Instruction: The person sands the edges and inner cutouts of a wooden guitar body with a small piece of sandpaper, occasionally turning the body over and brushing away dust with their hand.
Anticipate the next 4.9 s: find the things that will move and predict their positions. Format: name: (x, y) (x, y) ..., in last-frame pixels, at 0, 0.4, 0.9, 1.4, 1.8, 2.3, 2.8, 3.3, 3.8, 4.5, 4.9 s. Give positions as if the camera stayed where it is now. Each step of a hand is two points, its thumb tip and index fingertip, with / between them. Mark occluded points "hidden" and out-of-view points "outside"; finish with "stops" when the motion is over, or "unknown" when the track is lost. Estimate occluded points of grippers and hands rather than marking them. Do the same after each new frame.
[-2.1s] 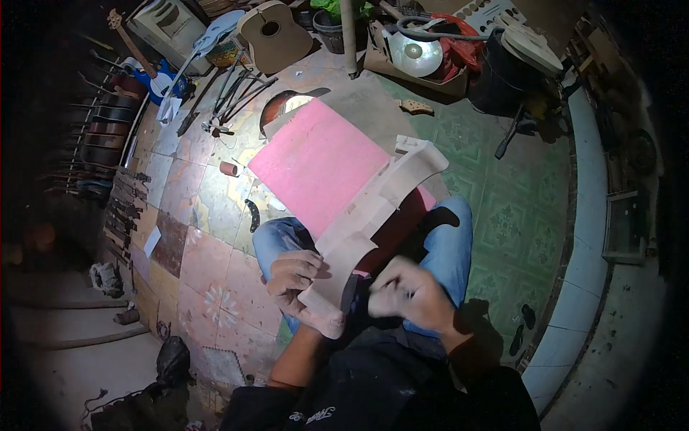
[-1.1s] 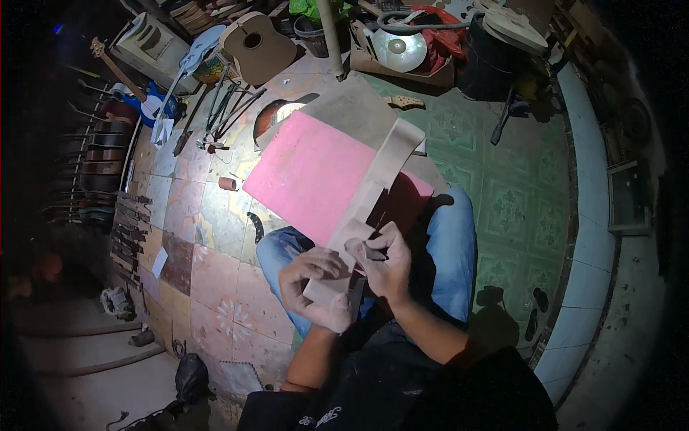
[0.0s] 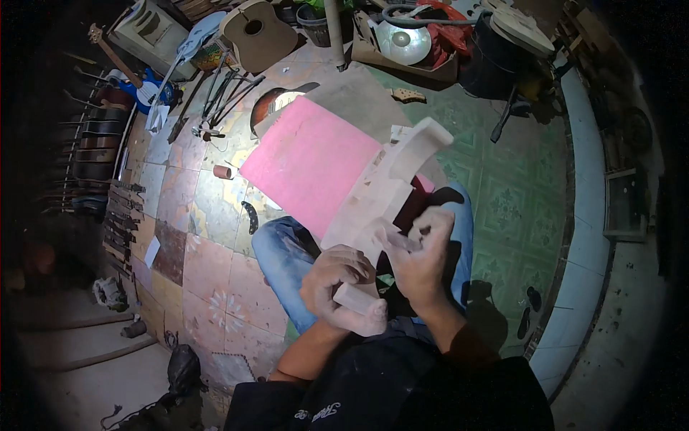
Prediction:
unfinished wooden electric guitar body: (377, 203) (372, 199) (368, 199) (366, 200) (361, 202) (354, 199) (355, 203) (361, 211) (351, 209) stops
small folded piece of sandpaper: (397, 240) (394, 232) (393, 227) (398, 235) (394, 227) (391, 229) (398, 233) (405, 242) (409, 182) (417, 190) (403, 215)
left hand: (381, 291)/(343, 268) (391, 293)/(354, 275) (386, 283)/(352, 267) (393, 288)/(360, 274) (394, 290)/(359, 271) (380, 288)/(345, 268) (385, 292)/(354, 278) (387, 293)/(358, 280) (377, 278)/(344, 265) (389, 293)/(357, 276) (386, 295)/(356, 279)
right hand: (379, 234)/(412, 219) (377, 229)/(410, 213) (383, 223)/(411, 209) (386, 226)/(400, 227) (384, 225)/(399, 225) (375, 221)/(396, 220) (382, 223)/(402, 222) (384, 228)/(406, 227) (384, 186)/(404, 189) (396, 190)/(419, 194) (389, 204)/(410, 205)

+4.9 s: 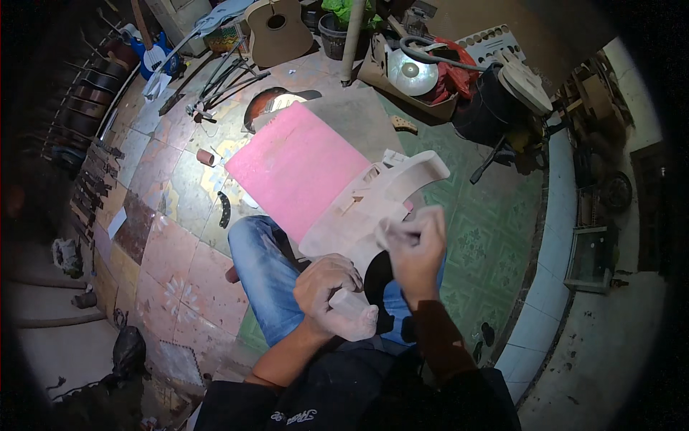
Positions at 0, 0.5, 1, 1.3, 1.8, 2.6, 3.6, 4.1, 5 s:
unfinished wooden electric guitar body: (361, 218) (361, 218) (367, 212) (355, 201) (357, 198) (340, 181) (349, 166) (353, 179) (367, 203)
small folded piece of sandpaper: (398, 234) (393, 241) (395, 237) (416, 225) (412, 249) (408, 274) (402, 282) (396, 276) (354, 255)
left hand: (379, 303)/(351, 285) (379, 302)/(350, 282) (374, 302)/(347, 284) (318, 264)/(294, 243) (317, 249)/(278, 215) (298, 161)/(293, 136) (287, 109)/(300, 128) (288, 158)/(302, 167) (333, 248)/(334, 240)
right hand: (386, 221)/(407, 226) (382, 225)/(402, 230) (387, 217)/(407, 223) (396, 224)/(410, 213) (343, 252)/(327, 201) (411, 254)/(403, 250) (403, 263)/(396, 258) (397, 257)/(389, 253) (330, 257)/(345, 253)

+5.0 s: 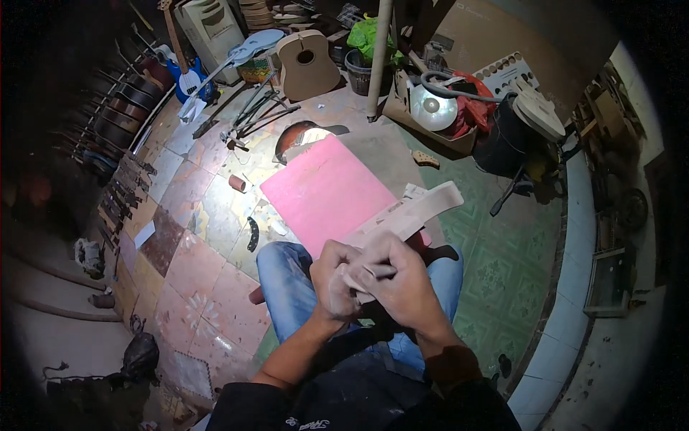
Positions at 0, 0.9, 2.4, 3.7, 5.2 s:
unfinished wooden electric guitar body: (385, 228) (395, 227) (390, 226) (391, 227) (362, 215)
small folded piece of sandpaper: (372, 272) (382, 278) (382, 284) (384, 277) (389, 281)
left hand: (355, 264)/(356, 260) (347, 255)/(355, 262) (343, 261)/(348, 258) (351, 267)/(350, 238) (289, 201)/(290, 193)
right hand: (352, 272)/(365, 270) (360, 268)/(374, 270) (359, 278)/(370, 278) (362, 276)/(374, 278) (380, 276)/(383, 280)

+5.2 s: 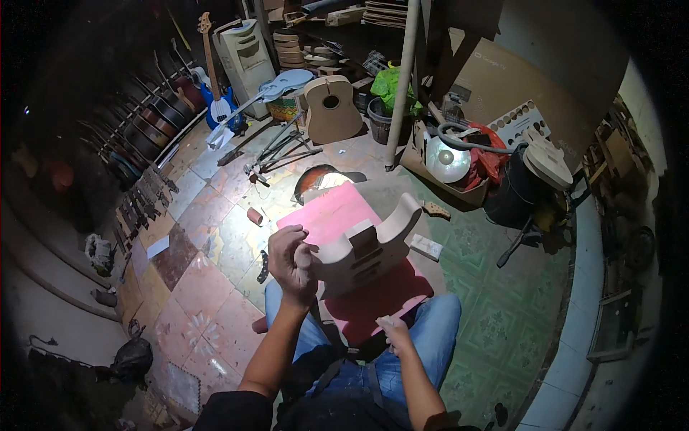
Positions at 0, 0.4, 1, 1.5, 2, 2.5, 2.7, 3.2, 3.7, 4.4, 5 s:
unfinished wooden electric guitar body: (361, 260) (363, 264) (364, 263) (362, 263) (365, 265) (366, 264) (364, 263) (366, 263) (368, 264) (367, 265) (369, 238)
left hand: (298, 241)/(299, 233) (312, 269)/(302, 251) (306, 273)/(291, 238) (303, 275)/(295, 242) (304, 278)/(296, 249) (306, 285)/(292, 261) (308, 281)/(296, 260) (309, 281)/(296, 260) (310, 284)/(294, 265) (343, 284)/(328, 267) (350, 253)/(345, 229)

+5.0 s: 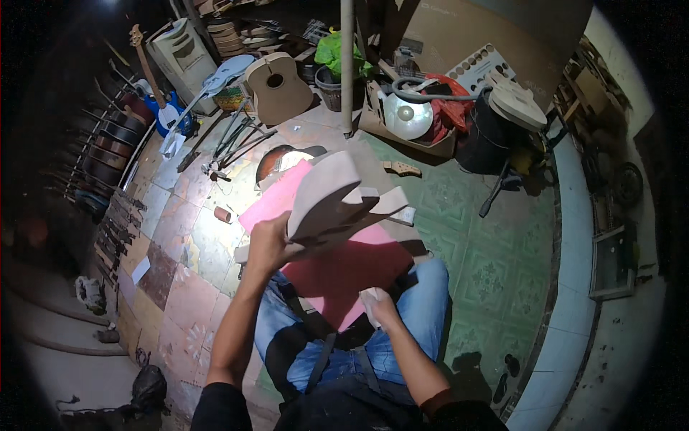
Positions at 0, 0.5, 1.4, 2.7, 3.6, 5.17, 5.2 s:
unfinished wooden electric guitar body: (326, 221) (347, 199) (369, 204) (371, 202) stops
small folded piece of sandpaper: (369, 302) (415, 209) (410, 206) (412, 207) hidden hidden hidden
left hand: (309, 242)/(299, 217) (337, 204)/(334, 195) (364, 203)/(360, 194) (364, 199)/(362, 190) (364, 194)/(361, 187) stops
right hand: (362, 292)/(363, 295) (401, 216)/(412, 205) (395, 210)/(401, 211) stops

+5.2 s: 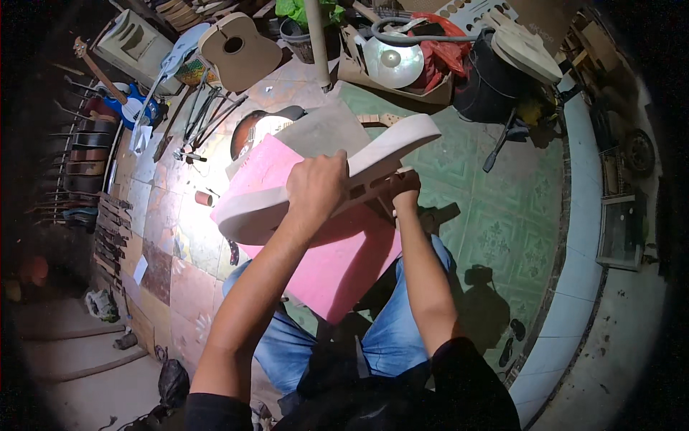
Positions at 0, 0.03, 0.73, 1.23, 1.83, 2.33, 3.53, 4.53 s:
unfinished wooden electric guitar body: (344, 185) (346, 188) (331, 191) (344, 192) (324, 246) (275, 294) (262, 291) (310, 260)
small folded piece of sandpaper: hidden hidden hidden (410, 174) (431, 232) (393, 268) (370, 289) (407, 266)
left hand: (335, 182)/(332, 174) (336, 183)/(332, 174) (341, 181)/(338, 172) (337, 180)/(335, 175) (287, 263)/(278, 240) (210, 266)/(175, 257) (208, 258)/(180, 249) (281, 250)/(253, 223)
right hand: (391, 178)/(397, 182) (392, 180)/(397, 185) (395, 176)/(400, 181) (412, 173)/(414, 176) (403, 243)/(410, 220) (366, 265)/(381, 269) (337, 287)/(360, 287) (401, 258)/(405, 259)

